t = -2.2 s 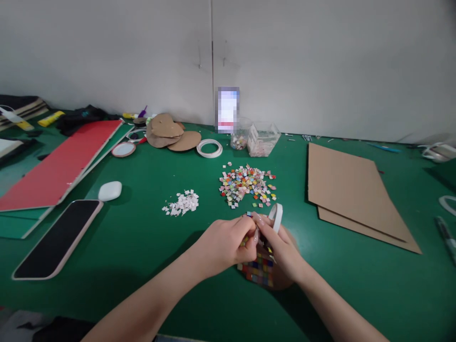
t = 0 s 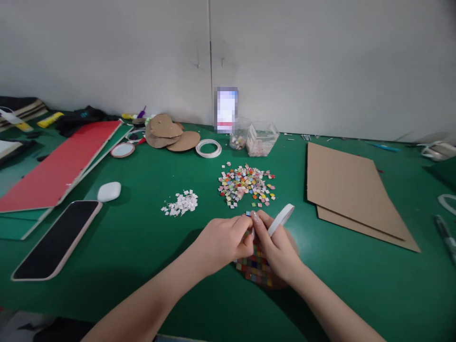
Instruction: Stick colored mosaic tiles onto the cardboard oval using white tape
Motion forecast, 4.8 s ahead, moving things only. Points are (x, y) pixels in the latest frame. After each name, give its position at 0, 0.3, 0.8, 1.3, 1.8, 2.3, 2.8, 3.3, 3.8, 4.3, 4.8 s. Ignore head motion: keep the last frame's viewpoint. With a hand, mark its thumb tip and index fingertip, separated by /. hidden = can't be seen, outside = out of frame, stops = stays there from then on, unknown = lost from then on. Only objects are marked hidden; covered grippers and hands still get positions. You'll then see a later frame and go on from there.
white tape roll: (281, 219) (280, 219) (275, 217) (276, 220) (276, 218) (276, 218) (276, 218) (278, 217) (285, 222) (297, 215) (292, 213)
white tape backing scrap: hidden hidden (238, 205) (197, 188) (194, 186) hidden hidden hidden hidden hidden hidden
left hand: (246, 233)/(248, 236) (245, 233)/(247, 237) (231, 216)/(233, 219) (197, 192)/(195, 193) (191, 190)/(187, 195) (190, 198)/(188, 202) (190, 189)/(188, 198) (239, 209)/(233, 225) (253, 221)/(244, 233) (237, 217)/(232, 232) (233, 237)/(232, 248)
right hand: (252, 217)/(255, 235) (253, 216)/(253, 233) (257, 213)/(260, 235) (255, 222)/(256, 238) (256, 218)/(263, 236) (257, 219)/(262, 235) (256, 221)/(262, 238) (251, 219)/(254, 230) (245, 231)/(253, 234) (267, 207)/(267, 225) (266, 205)/(267, 223)

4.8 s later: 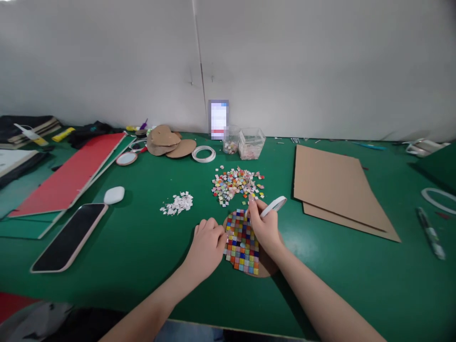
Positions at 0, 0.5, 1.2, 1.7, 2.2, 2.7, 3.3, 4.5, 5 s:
white tape roll: (274, 207) (274, 207) (277, 208) (295, 204) (294, 201) (291, 201) (286, 199) (256, 209) (259, 207)
left hand: (223, 232)/(223, 242) (224, 233)/(224, 241) (222, 237)/(223, 241) (255, 198)/(245, 198) (250, 205)/(241, 200) (250, 204)/(237, 201) (245, 190)/(237, 203) (238, 201)/(243, 198) (238, 201)/(247, 201)
right hand: (251, 201)/(253, 217) (251, 201)/(253, 217) (254, 201)/(254, 217) (278, 189)/(274, 206) (276, 187)/(273, 205) (272, 187)/(269, 205) (267, 188)/(266, 206) (239, 210)/(244, 225) (240, 209)/(240, 221)

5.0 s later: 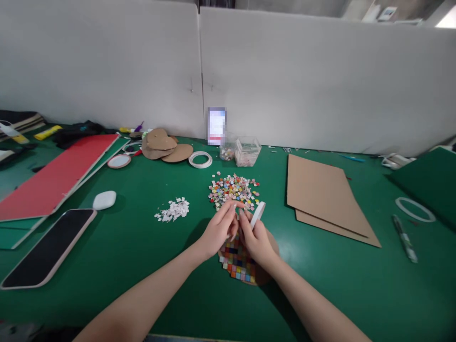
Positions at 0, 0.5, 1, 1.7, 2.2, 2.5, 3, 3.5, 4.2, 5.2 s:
white tape roll: (257, 215) (251, 217) (246, 228) (234, 211) (233, 208) (228, 212) (227, 213) (227, 215) (228, 215) (232, 217)
left hand: (237, 208)/(246, 209) (232, 208)/(236, 198) (235, 219)/(242, 212) (230, 210)/(234, 195) (216, 195)/(214, 202) (209, 188)/(217, 201) (216, 193)/(221, 206) (217, 195)/(221, 209) (218, 197)/(221, 210) (224, 202)/(225, 196)
right hand: (239, 216)/(238, 228) (232, 226)/(241, 233) (229, 245)/(245, 247) (238, 216)/(232, 226) (250, 217)/(240, 225) (242, 220)/(237, 224) (238, 220)/(238, 232) (238, 221)/(237, 234) (237, 222)/(236, 235) (227, 228)/(226, 240)

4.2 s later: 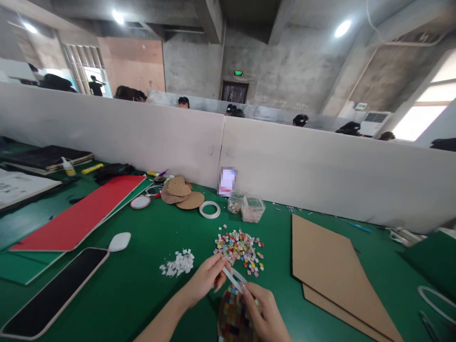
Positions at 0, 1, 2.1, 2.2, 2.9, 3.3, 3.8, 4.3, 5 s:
white tape roll: (234, 279) (239, 283) (257, 282) (260, 284) (266, 288) stops
left hand: (228, 257)/(228, 271) (232, 262)/(233, 255) (240, 276)/(241, 258) (242, 276)/(242, 259) (240, 296)/(237, 304) (236, 294)/(236, 301) (235, 295)/(236, 301) (240, 298)/(236, 302) (243, 300)/(237, 307)
right hand: (243, 289)/(241, 306) (234, 295)/(231, 311) (239, 273)/(240, 295) (239, 275)/(240, 298) unknown

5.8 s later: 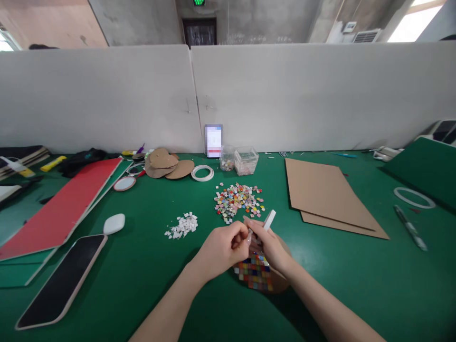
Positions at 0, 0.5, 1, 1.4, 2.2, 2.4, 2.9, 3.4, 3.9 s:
left hand: (246, 242)/(244, 246) (242, 238)/(242, 239) (239, 238)/(241, 240) (229, 228)/(233, 227) (228, 226)/(230, 226) (228, 225)/(231, 225) (206, 213)/(204, 219) (190, 214)/(187, 217) (236, 224)/(232, 239)

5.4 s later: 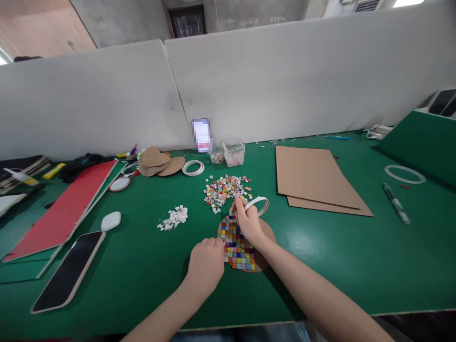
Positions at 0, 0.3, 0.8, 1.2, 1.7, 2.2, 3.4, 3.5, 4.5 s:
white tape roll: (256, 207) (257, 208) (258, 207) (274, 202) (270, 197) (263, 196) (267, 194) (267, 195) (274, 197)
left hand: (218, 246)/(219, 252) (217, 249)/(220, 251) (212, 234)/(208, 246) (216, 196)/(212, 203) (215, 201)/(211, 203) (215, 202)/(216, 200) (214, 201)/(213, 205) (214, 201)/(214, 206) (222, 198)/(225, 196)
right hand: (237, 199)/(233, 213) (237, 199)/(234, 213) (238, 198)/(235, 212) (257, 187)/(250, 196) (252, 186)/(247, 193) (235, 200)/(237, 200) (244, 192)/(241, 194) (245, 191)/(241, 194) (252, 186)/(246, 190)

